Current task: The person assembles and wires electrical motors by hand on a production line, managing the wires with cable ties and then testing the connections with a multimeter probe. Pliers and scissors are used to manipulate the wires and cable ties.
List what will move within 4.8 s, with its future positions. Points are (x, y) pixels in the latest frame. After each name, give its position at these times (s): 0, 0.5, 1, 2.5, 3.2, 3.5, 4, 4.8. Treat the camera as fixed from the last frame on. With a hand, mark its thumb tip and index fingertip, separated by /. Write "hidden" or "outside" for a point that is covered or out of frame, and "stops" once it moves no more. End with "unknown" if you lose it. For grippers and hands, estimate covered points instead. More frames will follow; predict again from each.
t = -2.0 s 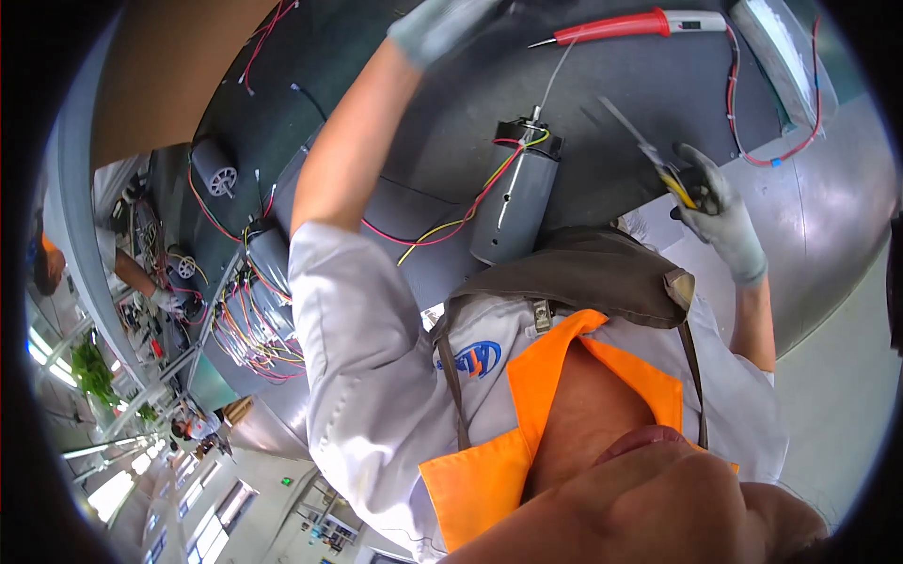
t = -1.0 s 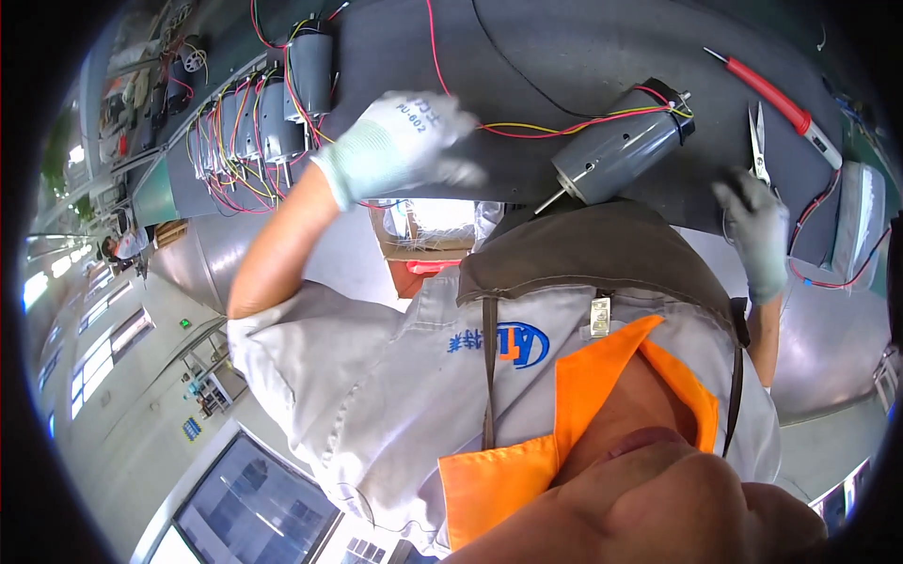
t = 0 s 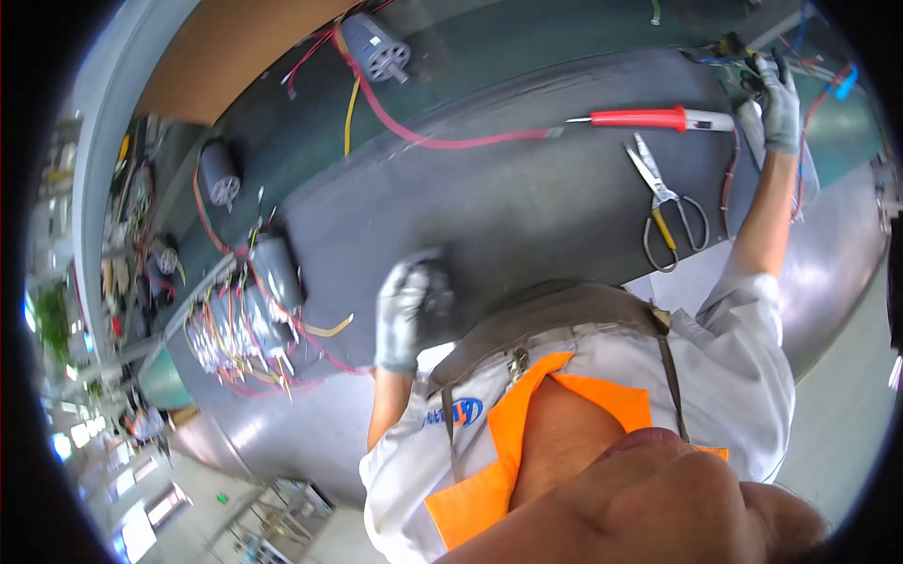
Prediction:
red and white test probe: (660, 120) (660, 120) (660, 120) (540, 84) (581, 62) (654, 57) stops
gray cylindrical motor with wires: hidden hidden hidden hidden outside outside outside (479, 35)
blue test lead with clip: (734, 56) (587, 204) (597, 186) (569, 202) (546, 185) (545, 194) (682, 43) (682, 43)
left hand: (424, 269)/(435, 253) (454, 210)/(473, 199) (460, 198)/(480, 191) (453, 211)/(472, 202) (445, 205)/(469, 194) (430, 188)/(437, 204) (406, 144)/(384, 119) (462, 64)/(424, 21)
right hand: (753, 61)/(759, 50) (548, 254)/(532, 239) (549, 227)/(532, 214) (595, 98)/(580, 72) (623, 91)/(610, 64) (575, 198)/(553, 181) outside (527, 79)/(519, 83)

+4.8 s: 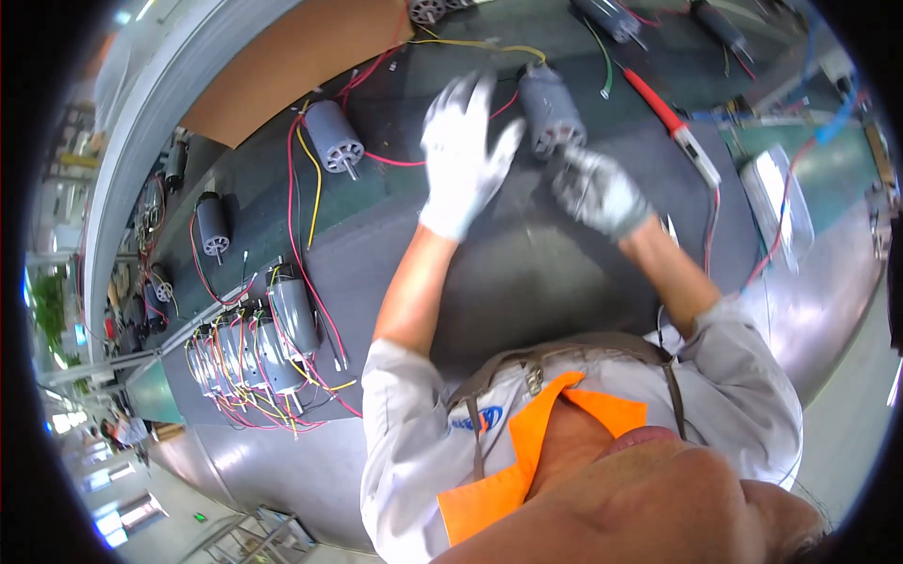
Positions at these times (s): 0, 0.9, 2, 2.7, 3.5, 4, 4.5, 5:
gray cylindrical motor with wires: (550, 110) (545, 289) (531, 317) (506, 309) (517, 307) (524, 306) (530, 308) (546, 300)
white cable tie: hidden hidden hidden (513, 329) (488, 289) (515, 253) (532, 245) (560, 229)
left hand: (517, 128)/(490, 80) (513, 260)/(497, 214) (535, 303)/(489, 261) (430, 327)/(426, 318) (473, 256)/(479, 275) (501, 250)/(498, 245) (522, 252)/(522, 243) (517, 260)/(513, 241)
right hand: (571, 148)/(562, 150) (770, 179)/(772, 170) unknown

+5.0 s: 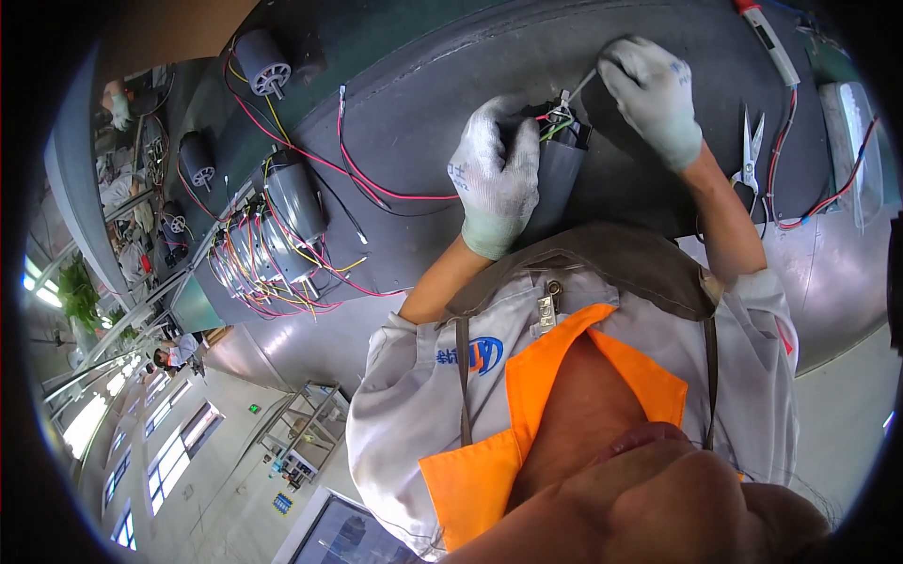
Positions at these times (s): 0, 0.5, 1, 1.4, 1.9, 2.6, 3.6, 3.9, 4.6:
yellow-handled scissors: (749, 172) (749, 172) (749, 172) (749, 172) (745, 193) (655, 173) (713, 156) stops
gray cylindrical motor with wires: (556, 176) (555, 178) (542, 189) (540, 198) (308, 2) stops
blue test lead with clip: hidden hidden hidden hidden hidden (775, 3) (775, 3) hidden (632, 147)
white cable tie: (580, 87) (572, 82) (566, 89) (552, 110) (620, 86) (536, 88) hidden hidden hidden
left hand: (521, 124)/(514, 101) (536, 133)/(535, 124) (555, 136)/(555, 124) (547, 175)/(556, 147) (592, 115)/(584, 108) (516, 66)/(539, 69) (383, 44)/(392, 36) (478, 170)/(496, 157) (503, 106)/(526, 101)
right hand: (601, 60)/(609, 62) (581, 50)/(592, 52) (577, 58)/(568, 70) (525, 56)/(512, 67) (733, 236)/(754, 198) (653, 205)/(661, 147) (735, 39)/(738, 21) unknown

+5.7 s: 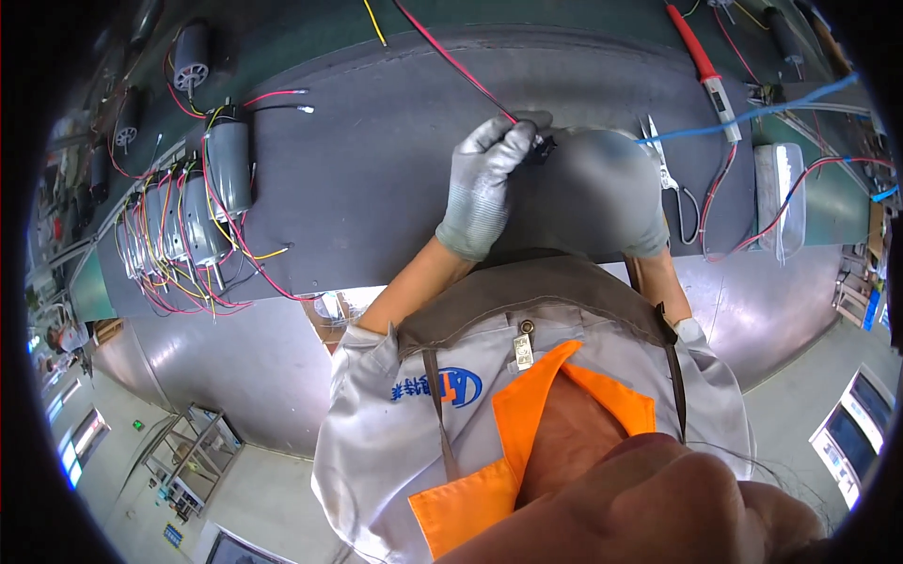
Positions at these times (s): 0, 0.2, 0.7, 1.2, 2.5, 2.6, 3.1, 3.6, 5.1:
red and white test probe: (707, 72) (707, 72) (707, 72) (704, 71) (671, 49) stops
gray cylindrical motor with wires: outside outside outside outside outside outside outside (528, 152) (608, 220)
blue test lead with clip: (642, 141) (641, 160) (635, 154) (581, 139) (675, 52) (703, 17) (703, 17) hidden hidden
left hand: (541, 131)/(554, 126) (525, 120)/(542, 118) (532, 126)/(547, 122) (492, 113)/(506, 116) (274, 111)/(279, 117) (173, 168)/(144, 188) (356, 69)/(335, 31) (515, 100)/(474, 39) (488, 35)/(484, 91)
right hand: (583, 154)/(571, 140) (602, 164)/(594, 146) (591, 162)/(580, 143) (716, 106)/(723, 84) (714, 77)/(678, 33) (630, 36)/(598, 27) outside (521, 235)/(542, 220) (459, 290)/(481, 257)

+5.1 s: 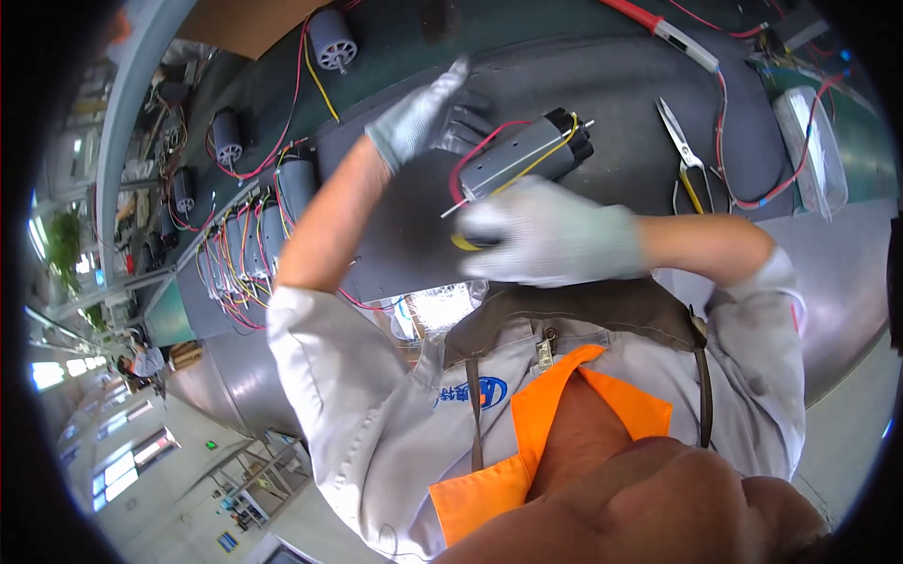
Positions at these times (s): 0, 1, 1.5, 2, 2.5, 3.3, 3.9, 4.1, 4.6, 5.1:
gray cylindrical motor with wires: (522, 158) (499, 170) (493, 172) (507, 184) (511, 193) (480, 207) (501, 190) (506, 193) (523, 196) (533, 205)
white cable tie: hidden hidden hidden hidden hidden (487, 173) (520, 132) (529, 135) (544, 128) (569, 139)
left hand: (469, 64)/(490, 110) (490, 162)/(484, 158) (487, 121)/(462, 159) (472, 144)/(465, 150) (506, 147)/(481, 176) (492, 135)/(483, 184) (509, 147)/(512, 145) (515, 152)/(517, 148) (535, 145)/(538, 134) (524, 161)/(522, 145)
right hand: (476, 268)/(495, 242) (418, 280)/(426, 263) (394, 270)/(382, 239) (816, 126)/(818, 121) (822, 117)/(825, 115) (525, 202)/(496, 184) (543, 131)/(534, 107) (546, 133)/(539, 100) (540, 128)/(533, 128) (591, 115)/(591, 114)

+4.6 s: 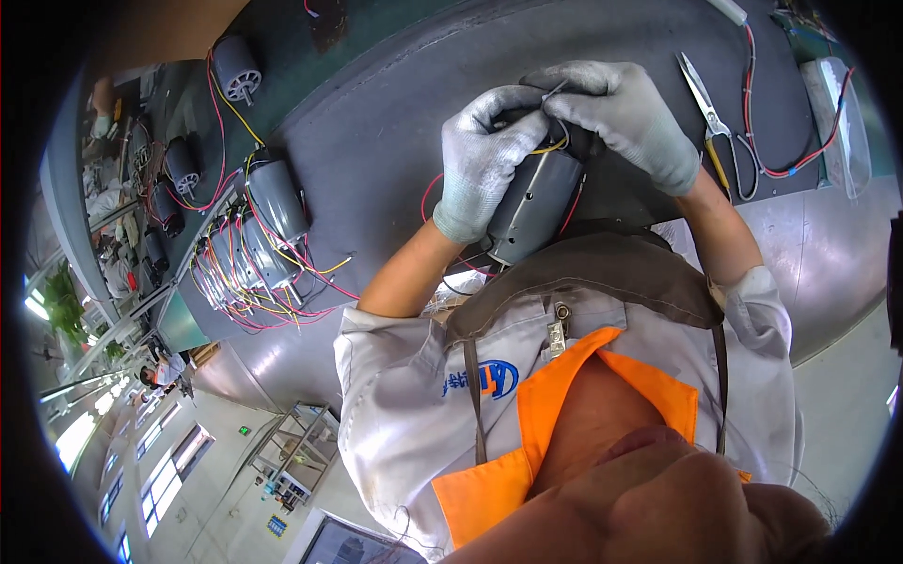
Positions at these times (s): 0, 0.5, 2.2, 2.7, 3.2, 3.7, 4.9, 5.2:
yellow-handled scissors: (717, 128) (717, 128) (717, 128) (714, 126) (689, 138) (664, 140) (695, 110) (695, 110)
white cable tie: (553, 93) (581, 98) (494, 78) (556, 40) (531, 57) (435, 94) hidden hidden
left hand: (544, 118)/(545, 101) (531, 137)/(526, 115) (533, 158)/(530, 148) (552, 120)/(541, 101) (514, 31)/(545, 47) (426, 99)/(453, 88) (399, 179)/(396, 148) (494, 204)/(512, 194)
right hand: (550, 96)/(538, 91) (608, 70)/(606, 67) (506, 89)/(506, 88) (721, 165)/(733, 127) (682, 175)/(678, 116) (664, 167)/(661, 113) unknown

